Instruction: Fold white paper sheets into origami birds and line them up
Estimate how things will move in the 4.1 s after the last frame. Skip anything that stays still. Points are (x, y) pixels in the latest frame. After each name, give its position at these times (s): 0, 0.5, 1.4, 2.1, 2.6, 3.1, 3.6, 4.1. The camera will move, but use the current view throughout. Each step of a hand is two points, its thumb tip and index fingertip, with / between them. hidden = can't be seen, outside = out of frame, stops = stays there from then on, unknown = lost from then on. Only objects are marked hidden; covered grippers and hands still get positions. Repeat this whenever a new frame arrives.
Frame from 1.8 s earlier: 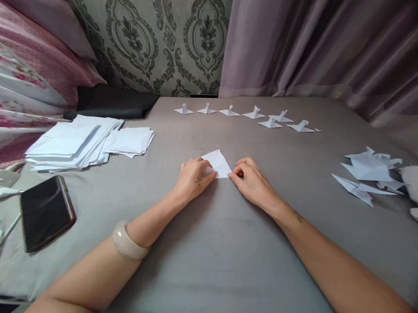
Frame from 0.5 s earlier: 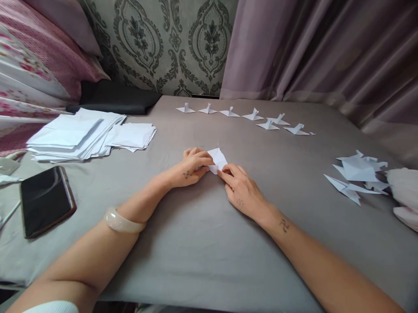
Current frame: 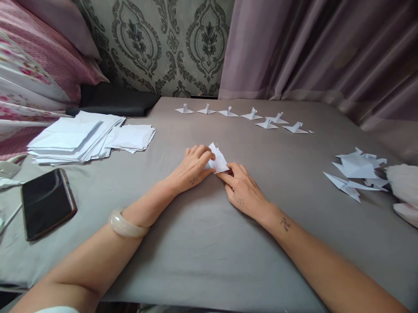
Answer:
left hand: (215, 169)/(215, 161) (214, 177)/(218, 180) (220, 186)/(226, 172) (214, 172)/(214, 167) (213, 175)/(212, 176) (218, 170)/(213, 173) (212, 173)/(209, 174) (214, 162)/(213, 152)
right hand: (230, 181)/(214, 177) (241, 180)/(227, 180) (243, 174)/(232, 173) (227, 166)/(229, 167) (231, 173)/(230, 174) (230, 170)/(230, 174) (232, 174)/(221, 174) (233, 179)/(218, 176)

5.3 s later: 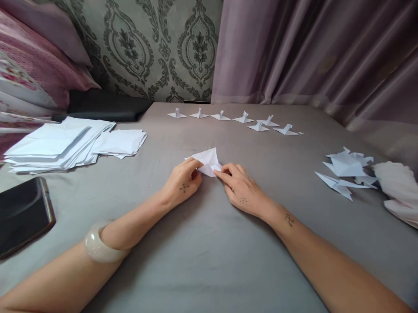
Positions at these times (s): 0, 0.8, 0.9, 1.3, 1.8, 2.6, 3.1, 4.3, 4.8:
white paper being folded into an origami bird: (208, 163) (214, 162) (214, 162) (214, 163) (214, 162) (215, 167) (214, 165) (217, 165) (220, 166)
left hand: (198, 174)/(204, 171) (208, 174)/(212, 175) (208, 175)/(213, 176) (211, 185)/(216, 179) (216, 187)/(222, 177) (213, 181)/(209, 184) (215, 174)/(207, 180) (212, 175)/(210, 172) (216, 185)/(219, 183)
right hand: (229, 183)/(211, 175) (229, 180)/(218, 179) (230, 179)/(223, 180) (233, 177)/(228, 179) (230, 172)/(226, 167) (229, 179)/(228, 182) (226, 175)/(226, 176) (229, 184)/(217, 183) (238, 188)/(225, 189)

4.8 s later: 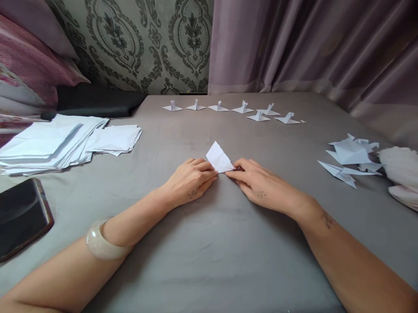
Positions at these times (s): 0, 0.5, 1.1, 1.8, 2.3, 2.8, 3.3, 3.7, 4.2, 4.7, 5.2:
left hand: (216, 179)/(219, 176) (217, 181)/(225, 174) (208, 165)/(208, 158) (213, 167)/(212, 170) (216, 165)/(214, 166) (220, 168)/(219, 170) (222, 169)/(219, 173) (222, 169)/(217, 169) (207, 162)/(211, 149) (217, 174)/(220, 175) (216, 177)/(221, 177)
right hand: (239, 180)/(226, 182) (243, 177)/(232, 181) (233, 164)/(225, 166) (230, 168)/(227, 173) (230, 167)/(229, 170) (234, 174)/(233, 176) (235, 172)/(234, 179) (236, 173)/(231, 174) (231, 178)/(219, 173) (233, 180)/(219, 182) (237, 180)/(226, 186)

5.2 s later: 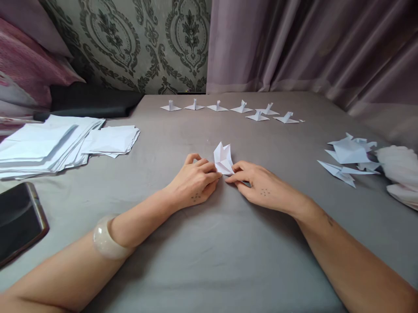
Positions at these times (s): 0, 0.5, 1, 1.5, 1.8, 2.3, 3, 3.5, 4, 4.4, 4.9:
white paper being folded into an origami bird: (223, 160) (222, 159) (228, 175) (216, 154) (219, 154) (223, 160) (225, 166) (221, 168) (222, 168) (222, 157) (226, 162)
left hand: (217, 178)/(222, 178) (211, 167)/(218, 163) (224, 172)/(223, 174) (203, 147)/(202, 153) (210, 152)/(208, 159) (219, 159)/(216, 154) (222, 164)/(219, 165) (222, 162)/(216, 165) (225, 167)/(217, 155) (219, 161)/(212, 162) (225, 170)/(222, 162)
right hand: (238, 181)/(227, 187) (230, 169)/(231, 165) (232, 163)/(235, 161) (227, 163)/(234, 158) (229, 163)/(232, 148) (232, 160)/(230, 154) (230, 161)/(230, 161) (225, 166)/(228, 165) (224, 166)/(232, 160) (224, 166)/(228, 152) (226, 168)/(223, 168)

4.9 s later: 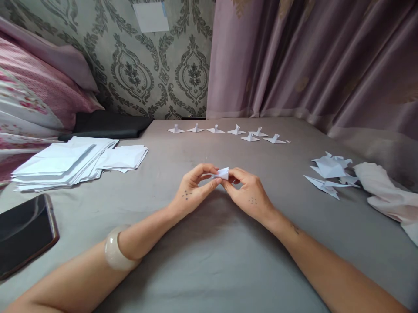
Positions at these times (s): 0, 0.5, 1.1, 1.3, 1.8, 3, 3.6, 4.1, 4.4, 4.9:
white paper being folded into an origami bird: (221, 175) (220, 171) (220, 171) (220, 172) (219, 173) (222, 185) (215, 180) (218, 185) (218, 185) (217, 182)
left hand: (221, 181)/(218, 174) (218, 177)/(217, 175) (220, 177)/(218, 175) (220, 176)/(218, 174) (219, 178)/(218, 178) (223, 182)/(221, 188) (211, 179)/(214, 181) (213, 190)/(215, 184) (213, 182)/(214, 184) (213, 181)/(211, 184)
right hand: (222, 180)/(219, 180) (225, 177)/(224, 175) (226, 178)/(223, 177) (225, 178)/(222, 177) (224, 179)/(222, 179) (224, 170)/(224, 176) (223, 179)/(216, 180) (226, 188)/(219, 184) (224, 182)/(220, 184) (222, 178)/(225, 183)

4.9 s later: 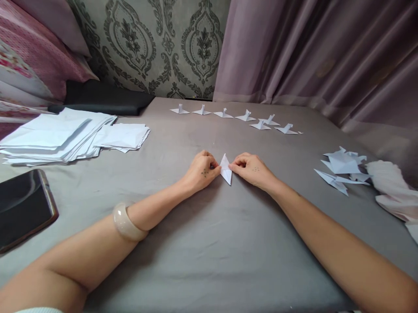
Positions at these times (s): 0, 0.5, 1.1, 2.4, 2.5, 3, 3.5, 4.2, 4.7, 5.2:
white paper being folded into an origami bird: (225, 170) (225, 169) (227, 170) (230, 169) (233, 171) (231, 158) (226, 171) stops
left hand: (221, 169)/(219, 172) (220, 169)/(218, 172) (217, 172)/(226, 177) (229, 167)/(224, 168) (231, 166)/(225, 165) (230, 163)/(227, 161) (218, 172)/(222, 175) (220, 167)/(218, 171) (219, 168)/(217, 168) (215, 173)/(225, 174)
right hand: (230, 166)/(233, 172) (230, 166)/(234, 172) (240, 169)/(228, 169) (234, 164)/(230, 161) (233, 165)/(229, 166) (232, 163)/(230, 157) (238, 171)/(227, 171) (230, 168)/(229, 173) (229, 168)/(231, 172) (237, 174)/(227, 174)

